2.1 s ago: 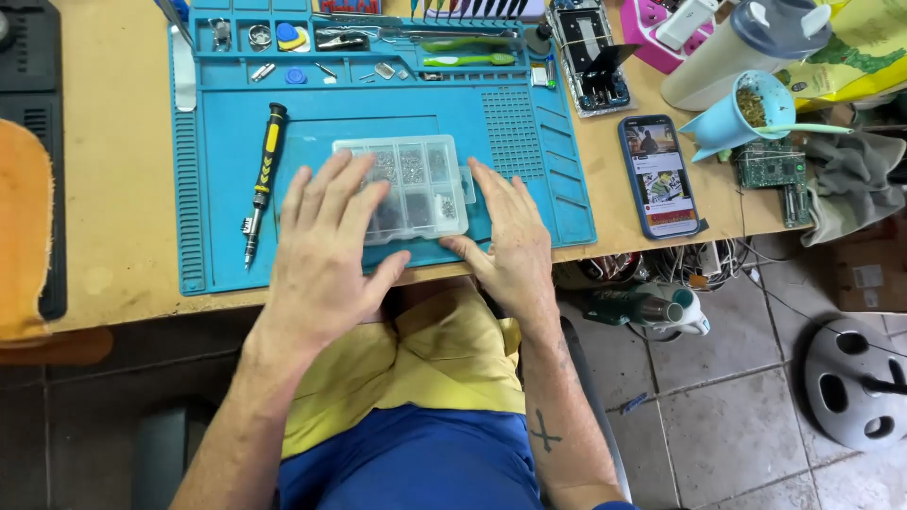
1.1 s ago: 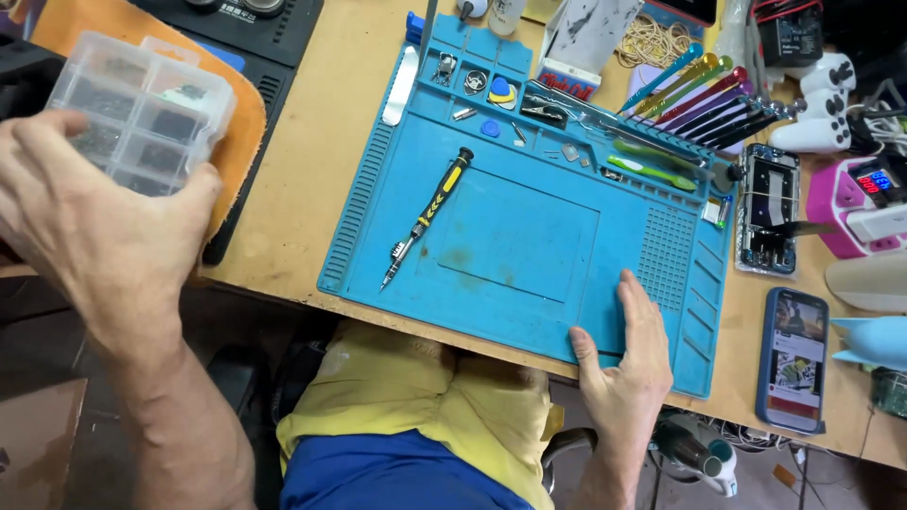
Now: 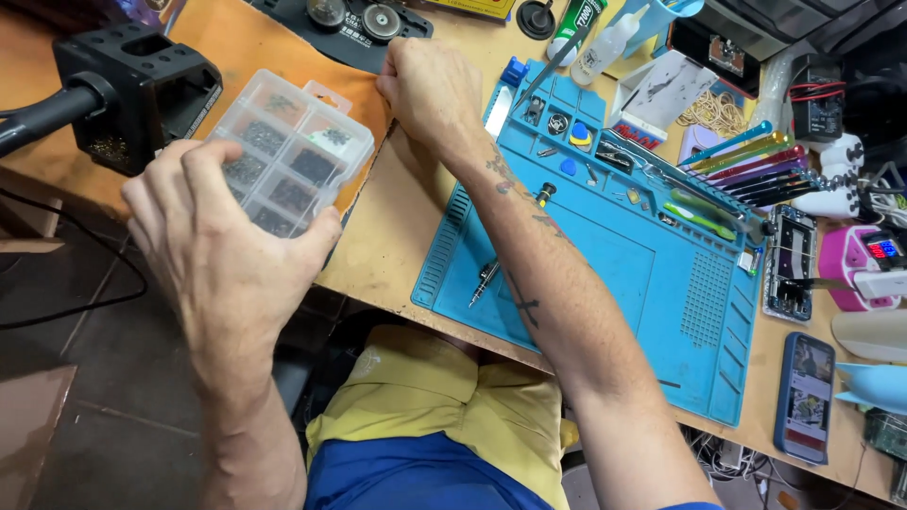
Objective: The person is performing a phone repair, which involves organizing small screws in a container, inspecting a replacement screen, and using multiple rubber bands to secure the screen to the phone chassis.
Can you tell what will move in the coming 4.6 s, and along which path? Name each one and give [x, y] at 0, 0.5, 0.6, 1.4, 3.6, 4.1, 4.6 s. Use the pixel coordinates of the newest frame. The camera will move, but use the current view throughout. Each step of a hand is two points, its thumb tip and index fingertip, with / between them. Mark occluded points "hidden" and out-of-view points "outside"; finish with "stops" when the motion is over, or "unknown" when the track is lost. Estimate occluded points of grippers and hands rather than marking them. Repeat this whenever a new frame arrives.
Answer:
clear plastic screw organizer box: [281, 159] [314, 96] [311, 98] hidden hidden hidden hidden
orange cloth: [227, 99] [186, 144] stops
black and yellow screwdriver: [510, 248] [510, 248] [510, 248] [500, 228] [408, 235] [391, 239] [374, 243]
left hand: [320, 214]/[226, 153] [357, 130]/[279, 104] [363, 143]/[273, 100] [493, 243]/[486, 242] [409, 249]/[395, 229] unknown
right hand: [398, 82]/[400, 89] [442, 108]/[444, 82] [465, 130]/[469, 104] [691, 339]/[691, 330] [661, 347]/[654, 329] [678, 362]/[666, 347] [674, 355]/[667, 345]

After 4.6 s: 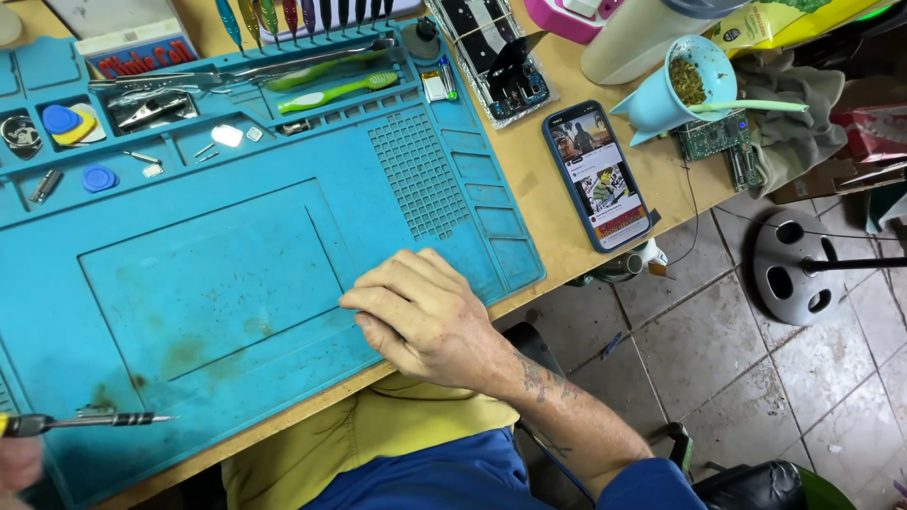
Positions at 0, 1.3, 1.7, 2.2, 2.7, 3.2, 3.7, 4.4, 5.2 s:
black and yellow screwdriver: [28, 424] [243, 345] [229, 356] [221, 370] [218, 371] [213, 371] [205, 366] [190, 374] [197, 359]
left hand: outside/[19, 419] outside [200, 358]/[202, 359] [194, 370]/[203, 368] [190, 368]/[198, 366] [195, 376]/[188, 369] [184, 373]/[188, 368] [176, 379]/[179, 373] [169, 367]/[183, 360]
right hand: [356, 312]/[348, 302] [310, 323]/[287, 299] [278, 341]/[274, 333] [263, 350]/[269, 344] [261, 350]/[266, 347] [252, 337]/[272, 334] [238, 327]/[248, 321] [230, 272]/[229, 267] [227, 325]/[243, 326]

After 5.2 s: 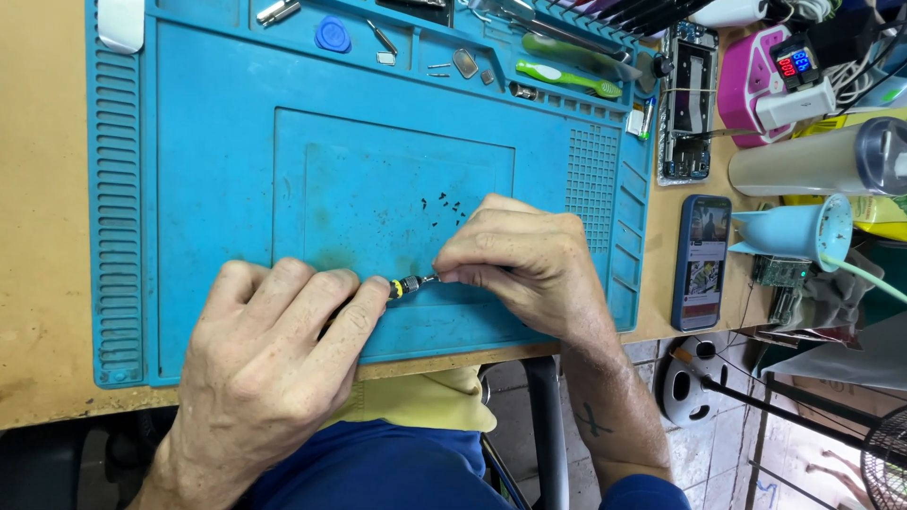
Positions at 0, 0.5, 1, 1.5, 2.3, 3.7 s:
left hand: [371, 287]/[378, 284] [364, 280]/[373, 283] [380, 288]/[374, 283] [380, 286]/[374, 281] [377, 279]/[375, 282] [388, 298]/[387, 293]
right hand: [437, 269]/[439, 274] [456, 238]/[444, 236] [453, 258]/[441, 259] [453, 260]/[449, 254] [438, 263]/[431, 256] [469, 225]/[464, 212]

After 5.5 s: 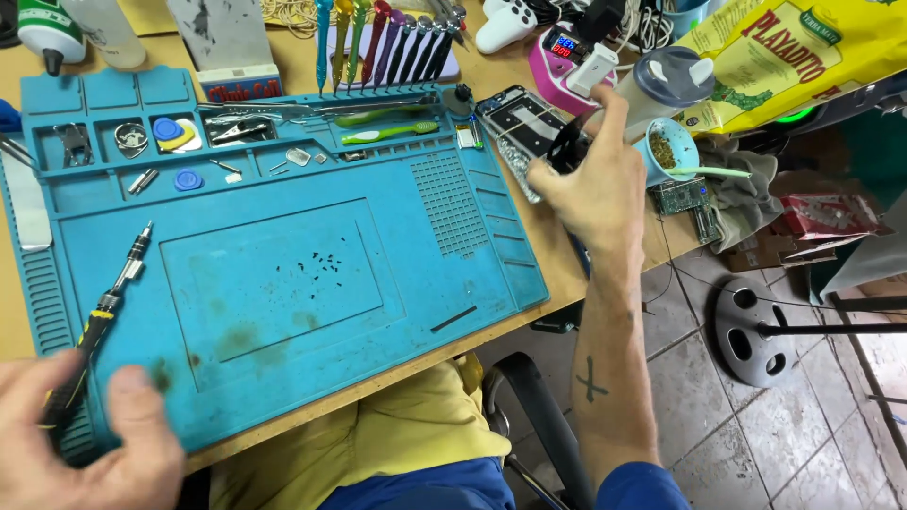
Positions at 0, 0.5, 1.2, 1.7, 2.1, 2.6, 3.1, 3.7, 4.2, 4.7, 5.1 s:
black and yellow screwdriver: [102, 319] [129, 251] stops
phone chassis with circuit boards: [531, 135] [550, 177] [390, 330] [378, 406] [363, 429] [58, 454] [56, 459] [87, 431] [254, 340] [281, 340] [446, 279]
rubber band: [523, 125] [544, 162] [381, 331] [409, 316] [460, 225] [332, 226] [215, 214] [225, 205] stops
bubble wrap sleeve: [522, 163] [523, 205] [366, 347] [369, 404] [365, 419] [58, 437] [53, 452] [50, 433] [154, 364] [156, 354] [126, 371]
black phone screen assembly with battery: hidden hidden hidden hidden hidden [16, 349] outside outside [154, 364] [156, 354] [126, 371]
left hand: [167, 359]/[110, 343] [451, 376]/[432, 322] [417, 359]/[421, 323] [376, 444]/[420, 382] [346, 479]/[397, 408] outside/[125, 390] outside/[114, 404] [36, 472]/[135, 369] [240, 386]/[211, 303] [251, 395]/[172, 320] [137, 442]/[125, 313]
right hand: [537, 159]/[588, 93] [544, 219]/[598, 169] [418, 323]/[406, 304] [459, 292]/[465, 299] [466, 225]/[468, 230] [340, 227]/[345, 231] [224, 222]/[232, 219] [316, 335]/[302, 301] [305, 389]/[314, 291] [380, 343]/[370, 279] [438, 211]/[435, 187]

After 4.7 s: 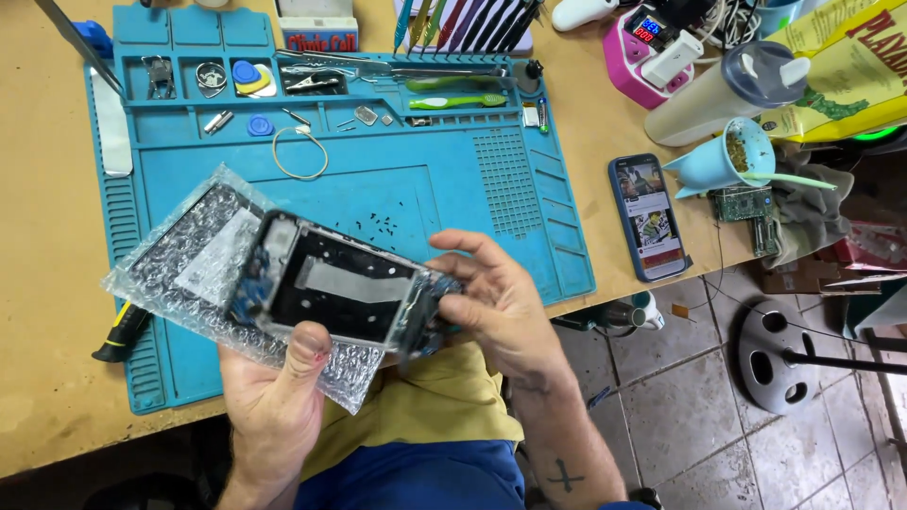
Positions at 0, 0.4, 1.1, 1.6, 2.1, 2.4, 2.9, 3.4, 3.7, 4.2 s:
phone chassis with circuit boards: [344, 288] [506, 251] [492, 219] [492, 223] [479, 222] [478, 217] [474, 216] [479, 221] [475, 214] [489, 221]
bubble wrap sleeve: [234, 283] [211, 294] [199, 284] [206, 278] [208, 276] [217, 276] [217, 276] [211, 279] [207, 279] [236, 272]
black phone screen assembly with battery: [234, 283] [211, 294] [199, 284] [206, 278] [208, 276] [217, 276] [217, 276] [211, 279] [207, 279] [236, 272]
left hand: [318, 335]/[247, 254] [226, 359]/[207, 241] [185, 326]/[202, 232] [191, 314]/[215, 236] [204, 312]/[211, 238] [207, 312]/[224, 242] [211, 309]/[228, 246] [207, 319]/[195, 231] [207, 321]/[197, 230] [178, 277]/[274, 223]
right hand: [442, 303]/[433, 240] [509, 180]/[507, 156] [495, 135]/[466, 138] [542, 203]/[532, 196] [461, 244]/[473, 192] [460, 249]/[476, 191] [451, 257]/[463, 187] [460, 272]/[496, 191] [465, 252]/[491, 186] [362, 329]/[366, 241]

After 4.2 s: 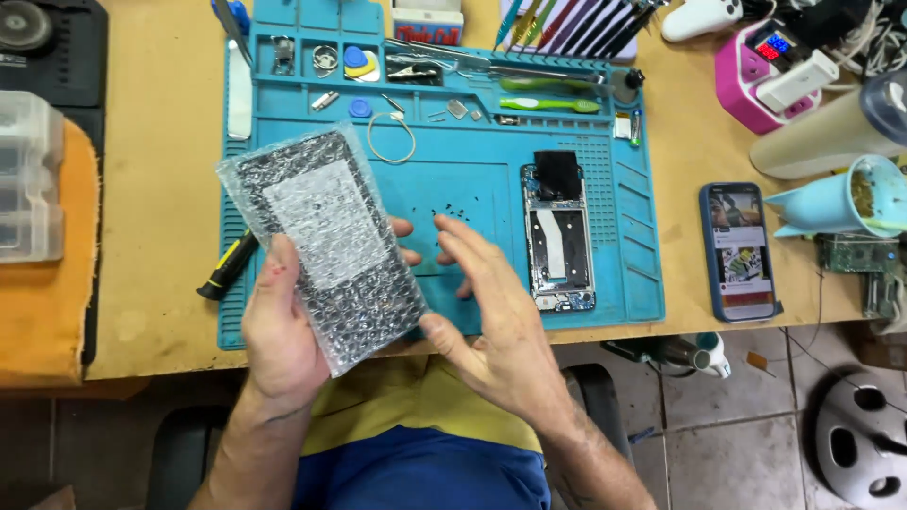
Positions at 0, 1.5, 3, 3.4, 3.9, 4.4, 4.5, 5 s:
bubble wrap sleeve: [326, 244] [440, 265] [153, 132] [132, 142] [150, 117] [124, 137] stops
black phone screen assembly with battery: [326, 244] [438, 264] [513, 240] [452, 220] [441, 212] [348, 230] [297, 222] [166, 122]
left hand: [279, 240]/[364, 204] [428, 247]/[446, 238] [174, 231]/[57, 67] [176, 162]/[13, 94] [195, 142]/[132, 126] [326, 242]/[287, 226] [271, 221]/[236, 208] [105, 118]/[111, 100]
right hand: [428, 317]/[444, 234] [491, 238]/[497, 195] [571, 271]/[569, 225] [511, 258]/[510, 215] [479, 269]/[503, 225] [354, 328]/[401, 278] [357, 334]/[390, 277] [422, 298]/[415, 295]

